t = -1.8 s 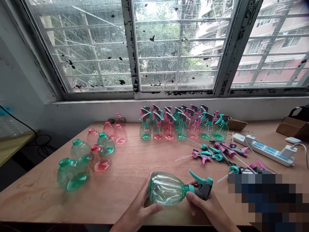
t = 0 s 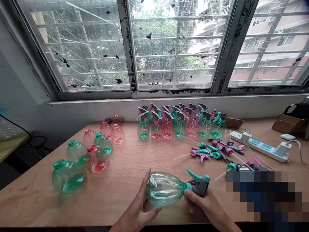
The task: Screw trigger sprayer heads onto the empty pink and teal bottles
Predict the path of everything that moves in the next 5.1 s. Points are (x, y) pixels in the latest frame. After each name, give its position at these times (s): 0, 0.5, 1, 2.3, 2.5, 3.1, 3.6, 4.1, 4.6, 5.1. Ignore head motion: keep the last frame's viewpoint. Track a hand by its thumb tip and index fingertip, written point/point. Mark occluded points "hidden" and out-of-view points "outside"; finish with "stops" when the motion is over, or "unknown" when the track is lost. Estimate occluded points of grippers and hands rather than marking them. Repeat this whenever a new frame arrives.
left hand: (160, 208)/(149, 169) (161, 210)/(150, 170) (159, 205)/(151, 171) (159, 209)/(151, 172) (161, 210)/(151, 171) (160, 209)/(150, 171) (161, 211)/(150, 170) (159, 204)/(152, 170) (160, 212)/(152, 173) (162, 215)/(155, 174)

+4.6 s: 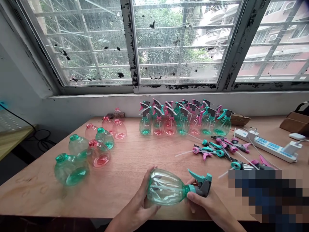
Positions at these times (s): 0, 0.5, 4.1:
teal translucent bottle: (166, 188) (168, 189) (144, 165)
teal and grey trigger sprayer head: (202, 184) (202, 183) (144, 145)
left hand: (161, 207)/(153, 169) (163, 210)/(157, 170) (148, 173)/(142, 154)
right hand: (188, 191)/(187, 189) (188, 189)/(188, 188) (190, 203)/(191, 176)

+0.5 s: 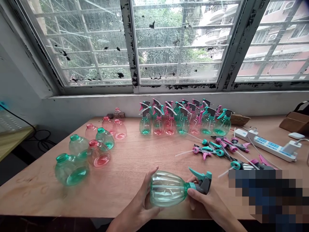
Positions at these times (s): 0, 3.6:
teal translucent bottle: (168, 189) (144, 165)
teal and grey trigger sprayer head: (202, 182) (144, 145)
left hand: (163, 210)/(156, 170) (148, 173)/(141, 154)
right hand: (187, 189)/(188, 188) (190, 202)/(190, 176)

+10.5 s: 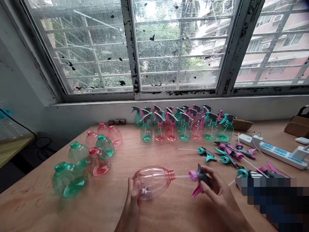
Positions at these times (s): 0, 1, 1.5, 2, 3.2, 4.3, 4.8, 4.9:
pink translucent bottle: (153, 182) (169, 199) (170, 197) (170, 195) (168, 194) (168, 193) (169, 195) (169, 196)
pink and grey trigger sprayer head: (201, 180) (203, 204) (203, 202) (204, 201) (201, 202) (203, 203) stops
left hand: (137, 177)/(140, 172) (165, 217)/(155, 175) (165, 218)/(154, 177) (162, 212)/(152, 174) (163, 215)/(152, 175) (164, 211)/(153, 174) (162, 212)/(149, 173) (164, 215)/(153, 174)
right hand: (199, 179)/(199, 169) (191, 204)/(190, 199) (191, 202)/(190, 200) (192, 202)/(190, 200) (189, 200)/(189, 198) (191, 203)/(191, 202) stops

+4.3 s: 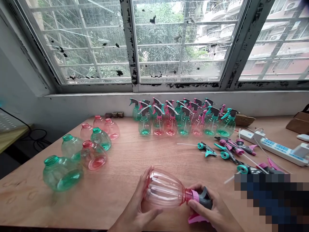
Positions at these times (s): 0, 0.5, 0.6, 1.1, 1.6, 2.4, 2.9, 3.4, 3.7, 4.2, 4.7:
right hand: (189, 200)/(188, 198) (189, 201)/(188, 197) (190, 200)/(188, 197) (189, 202)/(188, 198) (188, 205)/(187, 197) (188, 202)/(187, 197) (189, 201)/(187, 196) (188, 202)/(187, 195) (188, 197)/(186, 195) (187, 192)/(187, 191) (186, 194)/(185, 192)

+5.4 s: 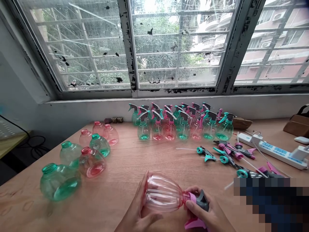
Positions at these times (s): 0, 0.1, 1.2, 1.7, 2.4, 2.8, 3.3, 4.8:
right hand: (185, 201)/(185, 198) (185, 203)/(185, 200) (187, 197)/(186, 195) (186, 201)/(186, 198) (185, 205)/(185, 202) (185, 205)/(184, 203) (184, 205)/(183, 202) (184, 208)/(183, 203)

